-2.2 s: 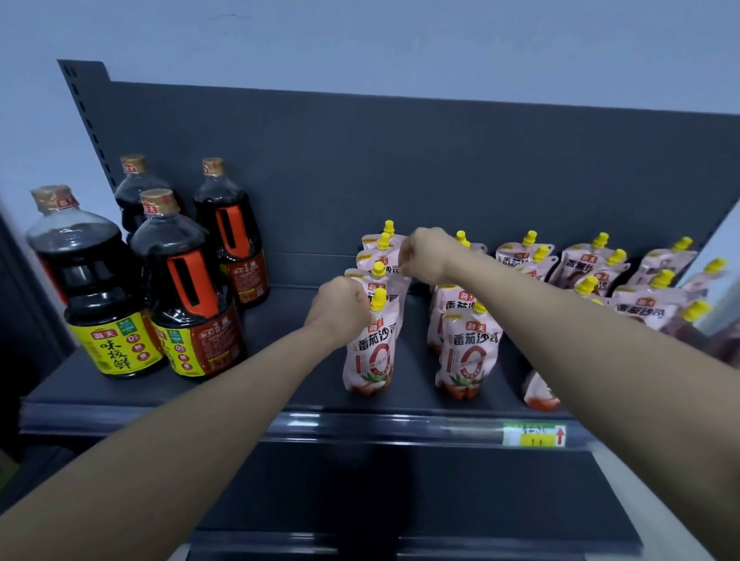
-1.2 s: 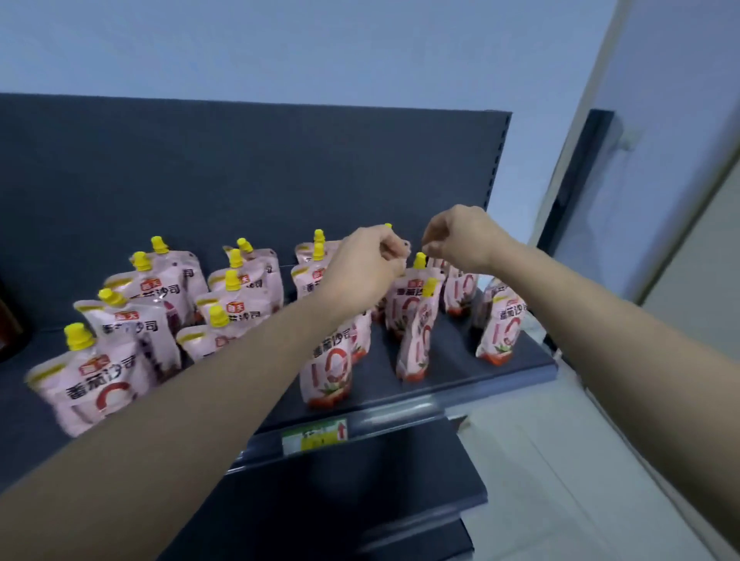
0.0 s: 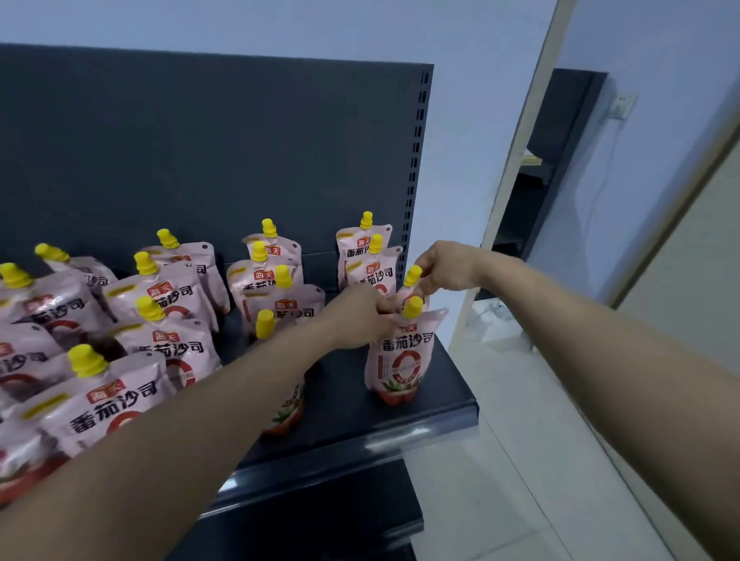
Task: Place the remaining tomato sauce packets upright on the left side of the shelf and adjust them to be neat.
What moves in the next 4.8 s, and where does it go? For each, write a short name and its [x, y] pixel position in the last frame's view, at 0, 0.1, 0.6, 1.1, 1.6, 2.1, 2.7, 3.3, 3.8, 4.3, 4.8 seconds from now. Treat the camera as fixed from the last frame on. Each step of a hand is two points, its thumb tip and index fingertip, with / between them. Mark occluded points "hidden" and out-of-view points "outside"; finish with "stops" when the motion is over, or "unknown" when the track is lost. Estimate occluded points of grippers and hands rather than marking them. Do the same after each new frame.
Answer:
pink tomato sauce pouch: [402, 353] [403, 354] [415, 368] stops
left hand: [403, 328]/[401, 328] [402, 329]/[393, 331] [413, 345]/[403, 350] [378, 336]/[405, 327] [369, 285]/[378, 284] [359, 256]/[368, 253] [350, 265]/[360, 271] [351, 255]/[362, 255] [353, 258]/[363, 257] [364, 242]/[366, 244] [422, 344]/[430, 340]
right hand: [421, 293]/[418, 288] [415, 295]/[420, 291] [407, 290]/[434, 289] [408, 295]/[422, 305] [400, 289]/[414, 298] [438, 263]/[410, 267] [384, 236]/[380, 223] [389, 232]/[402, 237] [405, 222]/[403, 224] [402, 236]/[404, 246] [405, 298]/[421, 297]

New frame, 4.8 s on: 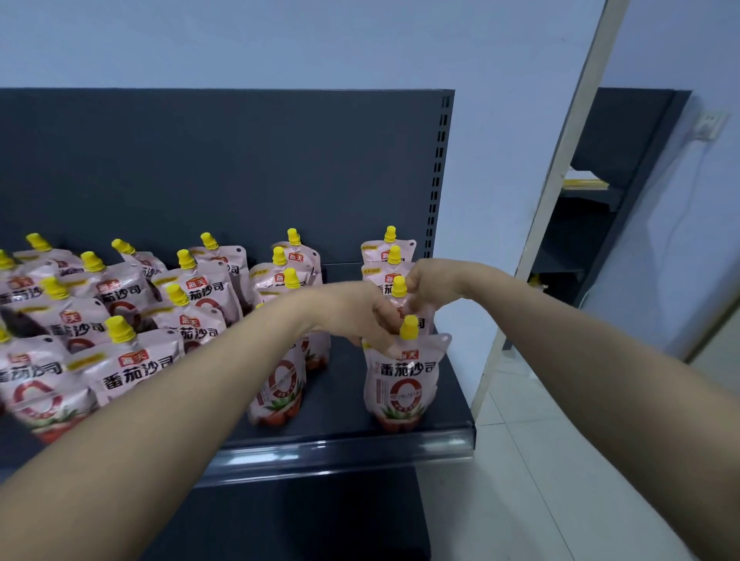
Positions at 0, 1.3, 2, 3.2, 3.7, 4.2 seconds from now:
pink tomato sauce pouch: [277, 278] [277, 278] [277, 278] [286, 287] [307, 287] [305, 295]
pink tomato sauce pouch: [405, 376] [388, 359] stops
pink tomato sauce pouch: [405, 307] [377, 314] stops
left hand: [402, 352]/[411, 349] [248, 348]/[248, 357] [251, 356]/[256, 365] [268, 272]/[268, 278] [292, 273]/[292, 272] [259, 254]/[279, 253]
right hand: [403, 309]/[420, 310] [307, 297]/[318, 298] [309, 303]/[306, 303] [312, 257]/[310, 249] [315, 252]/[325, 250] [327, 213]/[331, 216]

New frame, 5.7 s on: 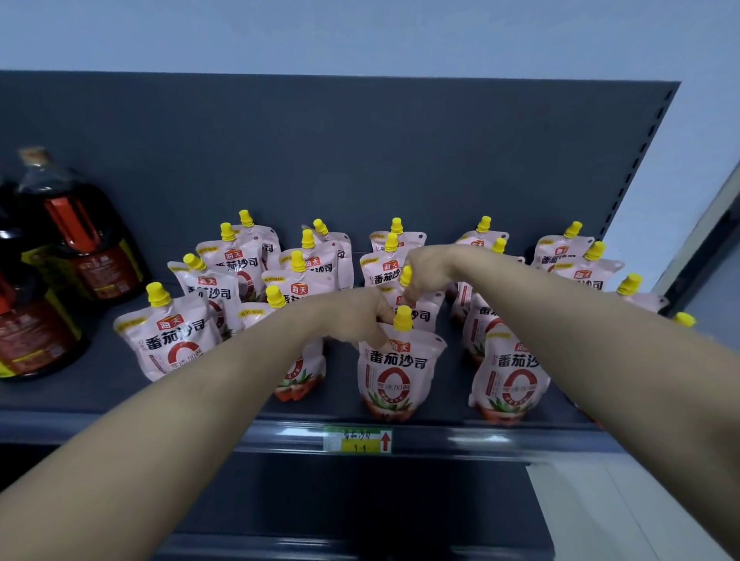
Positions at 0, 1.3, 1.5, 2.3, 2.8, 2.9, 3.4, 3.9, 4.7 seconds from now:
pink tomato sauce pouch: [295, 364] [295, 364] [295, 364] [295, 364] [295, 364] [295, 364] [293, 351] [281, 363] [277, 354]
pink tomato sauce pouch: [298, 287] [298, 287] [298, 287] [298, 287] [298, 287] [298, 287] [297, 286] [298, 291] [291, 305]
pink tomato sauce pouch: [414, 307] [396, 319] stops
left hand: [389, 346]/[393, 348] [378, 263]/[367, 265] [377, 260]/[367, 261] [379, 258]/[380, 260] [334, 225]/[345, 225] [314, 238]/[319, 240] [266, 318]/[274, 321] [239, 327]/[273, 326] [265, 243]/[280, 240]
right hand: [403, 301]/[421, 289] [412, 239]/[412, 240] [411, 245]/[416, 240] [430, 232]/[423, 230] [371, 222]/[369, 222] [353, 239]/[346, 242] [307, 282]/[316, 280] [314, 284]/[316, 280] [337, 222]/[344, 222]

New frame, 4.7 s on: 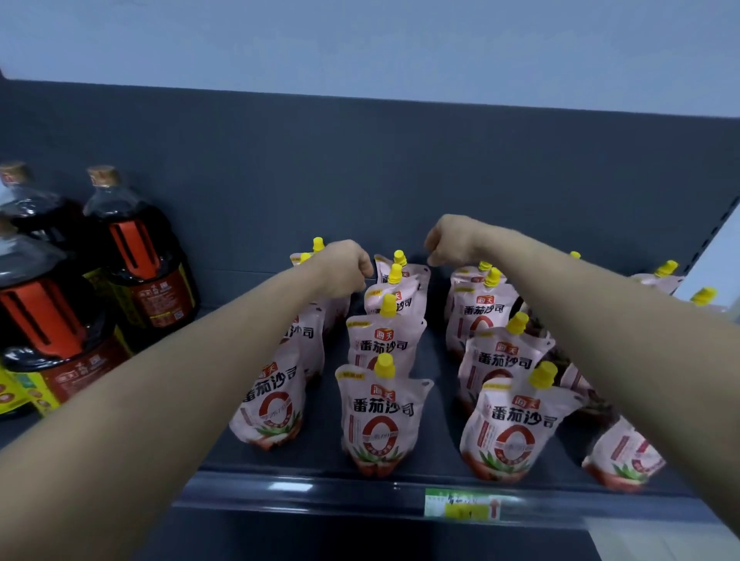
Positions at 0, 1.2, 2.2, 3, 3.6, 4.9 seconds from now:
pink tomato sauce pouch: [305, 338] [305, 338] [305, 338] [305, 338] [305, 338] [280, 331]
pink tomato sauce pouch: [307, 289] [307, 289] [308, 288] [291, 290] [285, 286] [285, 286]
pink tomato sauce pouch: [310, 257] [310, 257] [328, 266] [303, 263] [297, 260] [297, 260]
pink tomato sauce pouch: [393, 298] [390, 300] [377, 307] stops
pink tomato sauce pouch: [407, 275] [390, 269] [371, 273] stops
left hand: [359, 281]/[370, 275] [363, 294]/[363, 285] [287, 285]/[293, 281] [273, 276]/[276, 281] [264, 253]/[270, 254] [247, 378]/[249, 383]
right hand: [431, 258]/[433, 256] [395, 258]/[404, 266] [336, 256]/[343, 258] [301, 254]/[311, 261] [318, 245]/[318, 246] [288, 320]/[295, 313]

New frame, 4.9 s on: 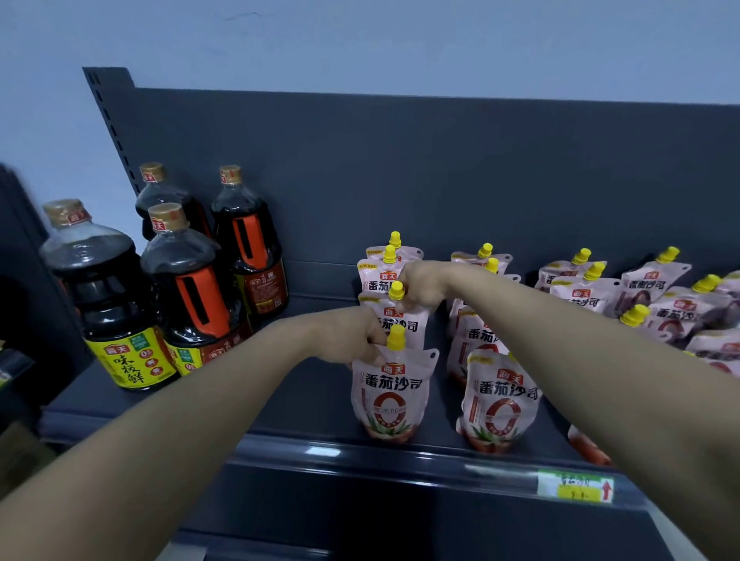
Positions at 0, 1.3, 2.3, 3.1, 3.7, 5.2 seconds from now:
pink tomato sauce pouch: [384, 278] [389, 280] [395, 287] [395, 286] [402, 285] [402, 285]
left hand: [380, 360]/[376, 365] [368, 266]/[364, 251] [379, 265]/[380, 275] [378, 270]/[381, 275] [461, 246]/[465, 248] [466, 278]/[464, 270]
right hand: [399, 309]/[412, 302] [423, 244]/[425, 250] [400, 240]/[408, 248] [416, 239]/[417, 242] [487, 245]/[484, 242] [500, 255]/[499, 248]

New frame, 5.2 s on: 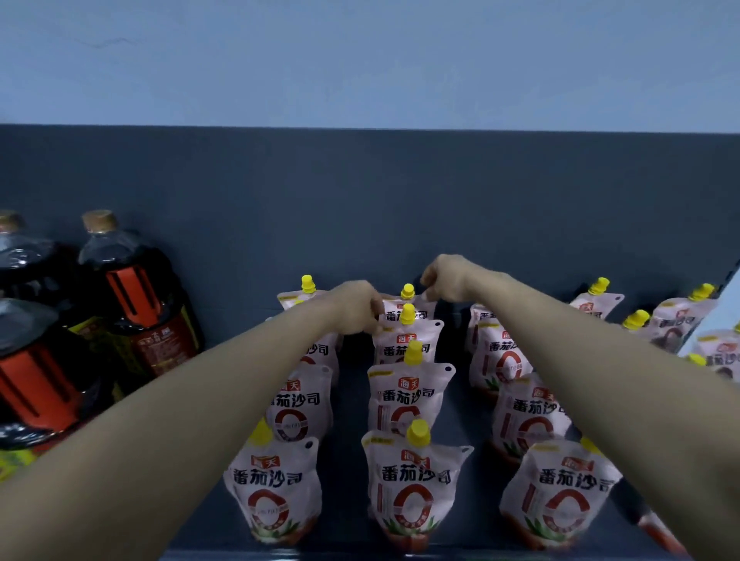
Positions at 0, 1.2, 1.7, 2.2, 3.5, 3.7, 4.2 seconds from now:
pink tomato sauce pouch: [406, 341] [421, 337] stops
pink tomato sauce pouch: [561, 492] [561, 492] [561, 492] [561, 492] [561, 492] [544, 477] [539, 472]
pink tomato sauce pouch: [532, 416] [532, 416] [532, 416] [532, 416] [532, 416] [552, 394] [550, 391]
pink tomato sauce pouch: [499, 356] [499, 356] [514, 348] [505, 349] [550, 350] stops
pink tomato sauce pouch: [483, 322] [483, 322] [509, 309] [505, 306] [531, 312] stops
left hand: [380, 328]/[382, 316] [501, 332]/[501, 320] [488, 325]/[492, 331] [489, 330]/[486, 331] [557, 419]/[573, 406] [592, 461]/[595, 466] [547, 449]/[564, 450]
right hand: [421, 296]/[423, 287] [524, 287]/[523, 278] [513, 305]/[519, 313] [505, 300]/[525, 307] [562, 382]/[548, 380] [538, 383]/[553, 386] [535, 382]/[555, 385]

